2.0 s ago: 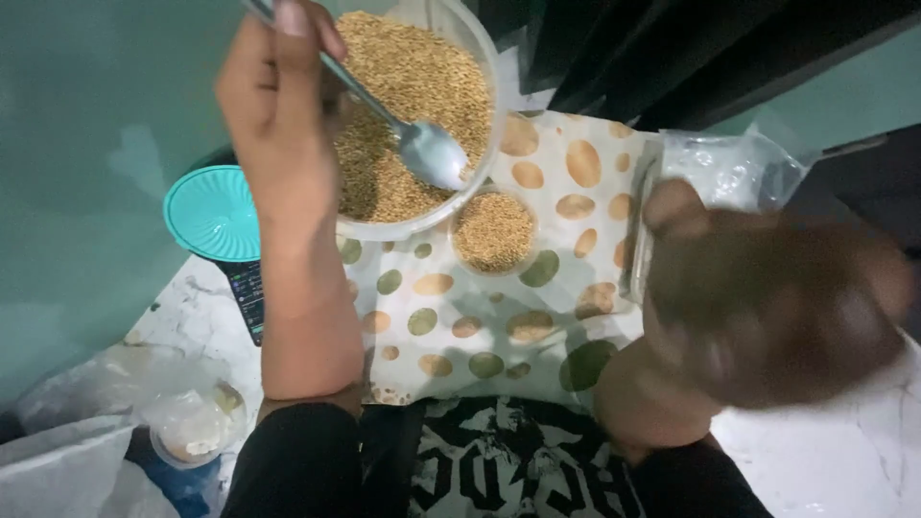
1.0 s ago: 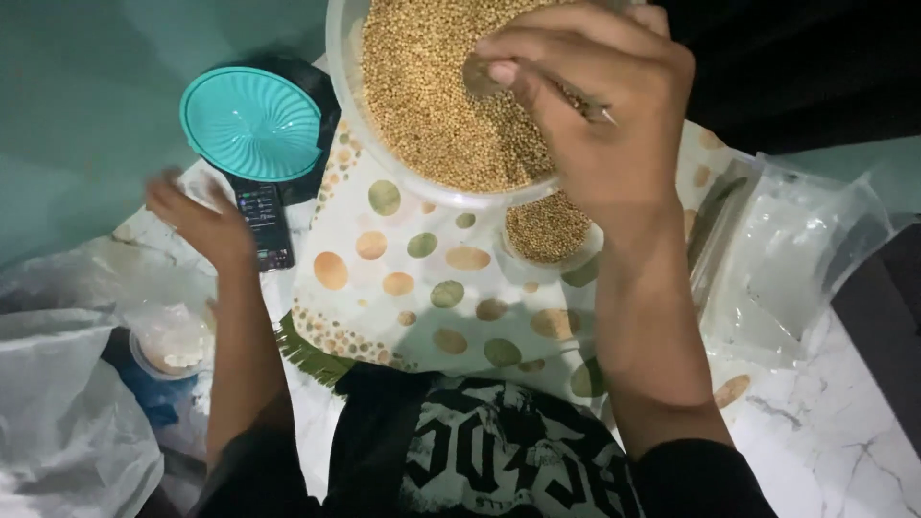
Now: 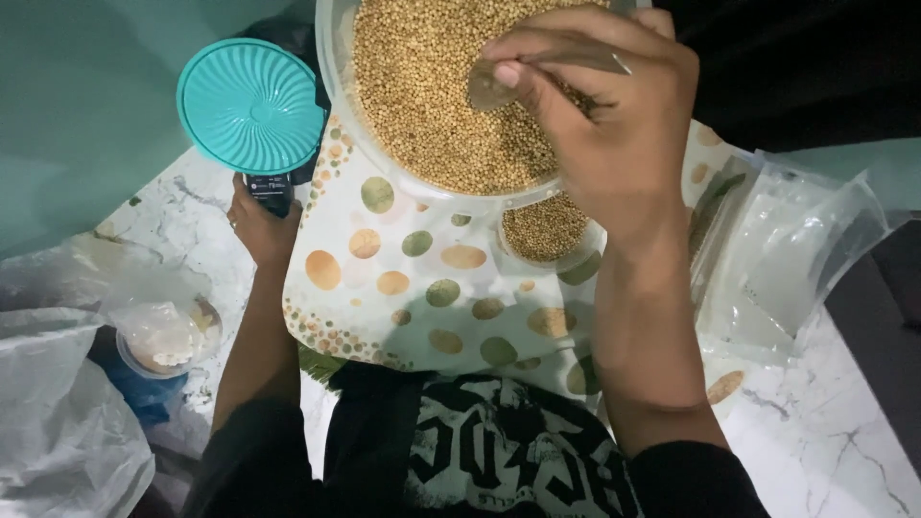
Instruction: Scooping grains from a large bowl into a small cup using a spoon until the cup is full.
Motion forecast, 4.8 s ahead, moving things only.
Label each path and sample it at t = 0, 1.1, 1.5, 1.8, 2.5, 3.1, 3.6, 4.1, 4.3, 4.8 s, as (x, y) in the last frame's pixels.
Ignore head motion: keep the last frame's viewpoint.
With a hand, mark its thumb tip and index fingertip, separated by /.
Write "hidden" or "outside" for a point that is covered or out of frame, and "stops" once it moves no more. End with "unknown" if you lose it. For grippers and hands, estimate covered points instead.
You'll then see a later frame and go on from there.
metal spoon: (535, 69) (520, 56) (516, 54) (525, 51) (533, 57) (535, 62) (535, 58) (525, 86) (529, 90) outside
black smartphone: (268, 184) (272, 214) (272, 217) (272, 217) (273, 199) (271, 198) (272, 199) (348, 187) hidden hidden
left hand: (293, 203)/(237, 173) (299, 241)/(249, 222) (258, 255)/(220, 232) (268, 251)/(224, 228) (299, 217)/(247, 190) (301, 219)/(248, 196) (303, 218)/(242, 187) (304, 71)/(298, 23) (616, 95)/outside outside
right hand: (499, 49)/(491, 65) (478, 48)/(475, 81) (464, 46)/(468, 66) (483, 41)/(483, 62) (505, 48)/(489, 69) (509, 46)/(492, 62) (516, 47)/(496, 69) (570, 90)/(507, 74) (583, 108)/(536, 94) (630, 42)/outside

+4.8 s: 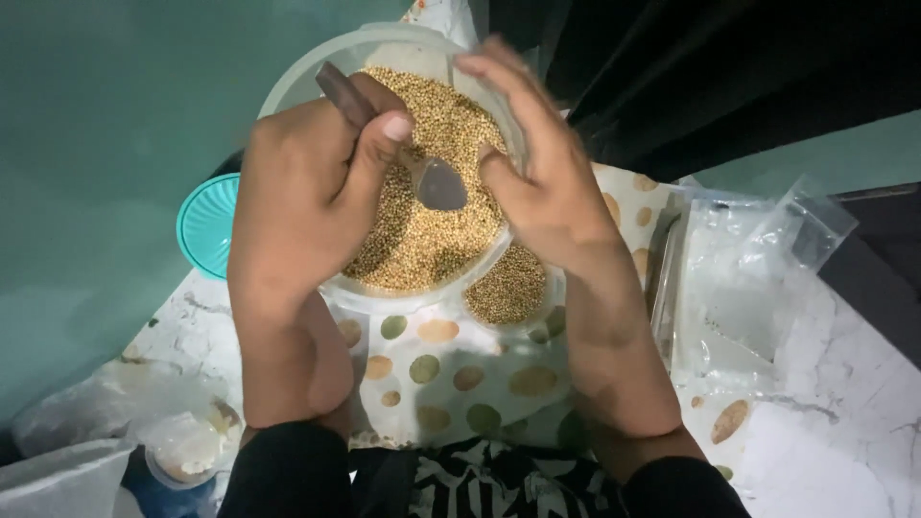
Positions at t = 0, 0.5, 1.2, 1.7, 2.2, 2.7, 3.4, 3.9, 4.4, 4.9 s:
metal spoon: (400, 144) (437, 150) (404, 127) (419, 146) (460, 203) (400, 104) (448, 44) (469, 88) (467, 76) (459, 80)
small clear plastic cup: (508, 285) (508, 285) (508, 285) (517, 287) (514, 295) (517, 285) (520, 262) (524, 261) stops
left hand: (398, 122)/(392, 141) (450, 132)/(440, 140) (403, 88)/(413, 124) (414, 107)/(429, 141) (452, 204)/(469, 205) (370, 70)/(405, 99) outside/(446, 39) (461, 41)/(474, 79) (458, 40)/(470, 78) (459, 46)/(464, 86)
right hand: (490, 158)/(460, 64) (526, 124)/(493, 77) (549, 223)/(550, 195) (546, 235)/(542, 206) (545, 239)/(530, 227) (552, 236)/(537, 225) (563, 226)/(549, 211) (569, 206)/(552, 203) (564, 209)/(547, 203) (563, 215)/(548, 200)

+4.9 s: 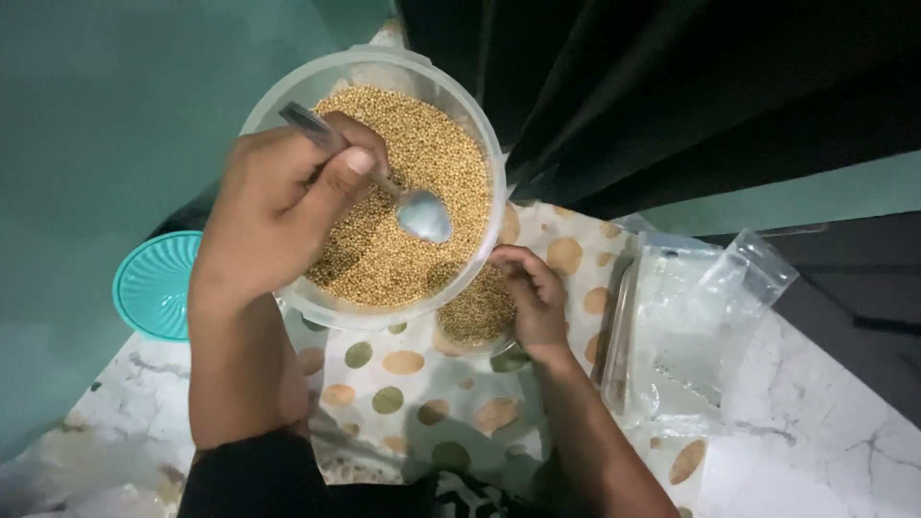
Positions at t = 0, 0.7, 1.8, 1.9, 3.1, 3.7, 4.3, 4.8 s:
metal spoon: (374, 176) (395, 209) (375, 199) (376, 199) (402, 224) (387, 196) (395, 196) (395, 199)
small clear plastic cup: (476, 308) (471, 323) (473, 327) (474, 330) (481, 333) (468, 347) stops
left hand: (367, 149)/(382, 178) (402, 188)/(402, 211) (363, 167)/(377, 183) (360, 163)/(377, 182) (383, 232)/(409, 227) (351, 153)/(374, 168) (357, 149)/(379, 169) (358, 157)/(385, 172)
right hand: (509, 272)/(493, 257) (504, 273)/(488, 262) (519, 267)/(489, 267) (519, 269)/(488, 268) (511, 269)/(490, 270) (478, 291)/(461, 286) (490, 293)/(473, 280) (492, 297)/(469, 283)

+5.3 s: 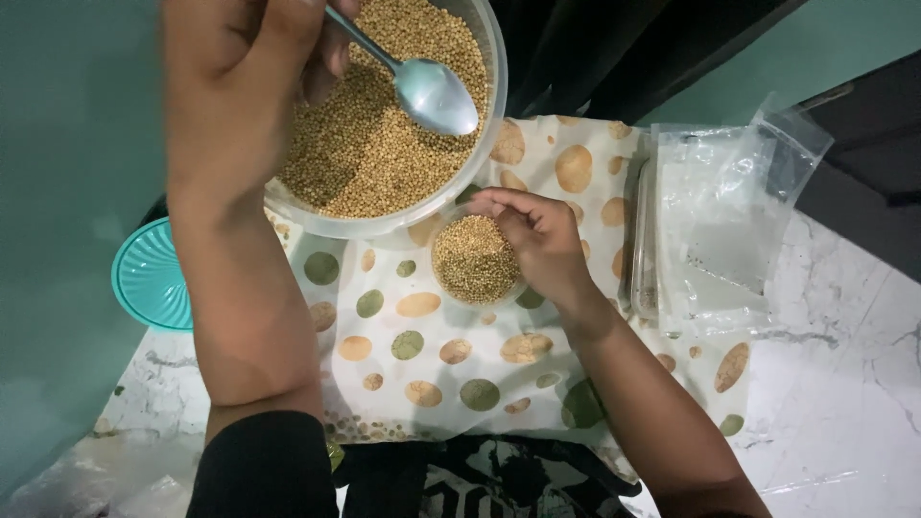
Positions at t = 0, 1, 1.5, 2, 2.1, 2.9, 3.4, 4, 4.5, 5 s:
metal spoon: (371, 46) (373, 49) (376, 52) (366, 51) (363, 51) (379, 48) (370, 60) (352, 49) (359, 53) (354, 42)
left hand: outside/(345, 16) outside/(319, 58) outside/(328, 67) outside/(343, 44) outside/(353, 29) (362, 0)/(385, 29) outside/(373, 38) outside/(339, 23) (322, 25)/(373, 58) outside/(354, 35)
right hand: (495, 207)/(473, 195) (485, 211)/(463, 198) (504, 216)/(472, 202) (497, 199)/(472, 198) (499, 202)/(472, 199) (516, 182)/(487, 191) (513, 180)/(485, 190) (521, 178)/(492, 189) (519, 179)/(493, 184) (517, 180)/(489, 192)

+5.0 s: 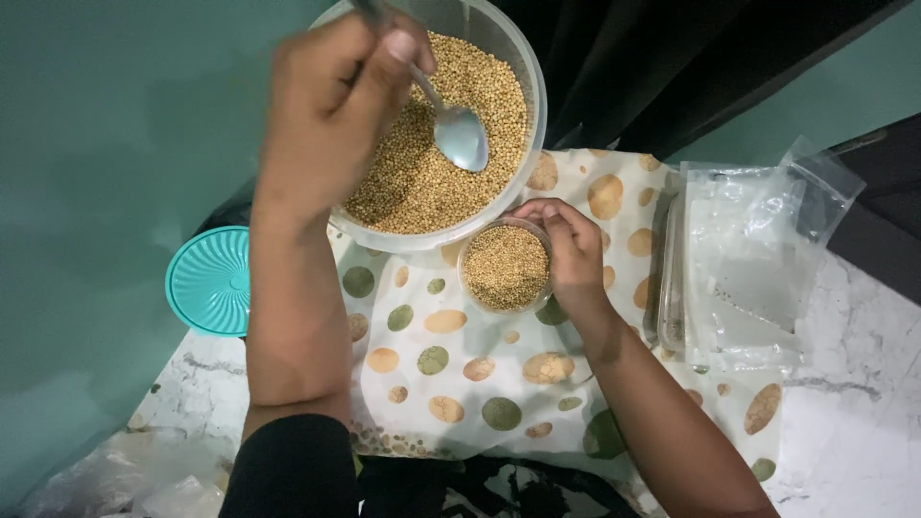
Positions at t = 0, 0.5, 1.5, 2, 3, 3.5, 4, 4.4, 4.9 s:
metal spoon: (420, 81) (429, 98) (439, 116) (448, 127) (427, 93) (433, 107) (416, 95) (445, 128) (463, 160)
left hand: (401, 29)/(419, 74) (418, 50)/(437, 91) (410, 52)/(432, 85) (430, 93)/(451, 109) (412, 33)/(421, 76) (426, 57)/(438, 92) (376, 16)/(399, 57) (416, 59)/(433, 90) (445, 134)/(467, 143)

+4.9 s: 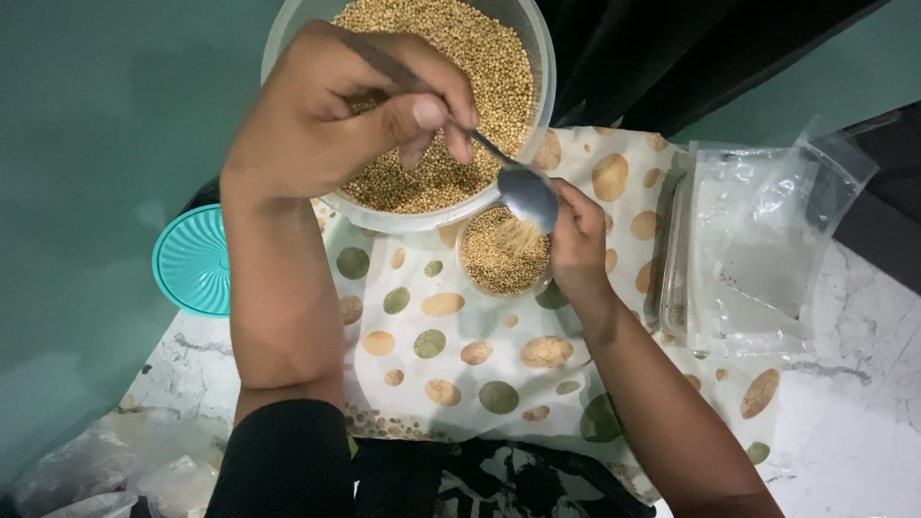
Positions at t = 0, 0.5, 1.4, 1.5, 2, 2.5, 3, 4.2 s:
metal spoon: (468, 132) (420, 37) (430, 79) (422, 71) (413, 58) (413, 34) (438, 69) (400, 15)
left hand: (449, 102)/(472, 114) outside/(399, 8) (423, 6)/(425, 52) outside/(417, 41) outside/(396, 15) (393, 5)/(426, 27) (439, 28)/(436, 65) outside/(395, 1)

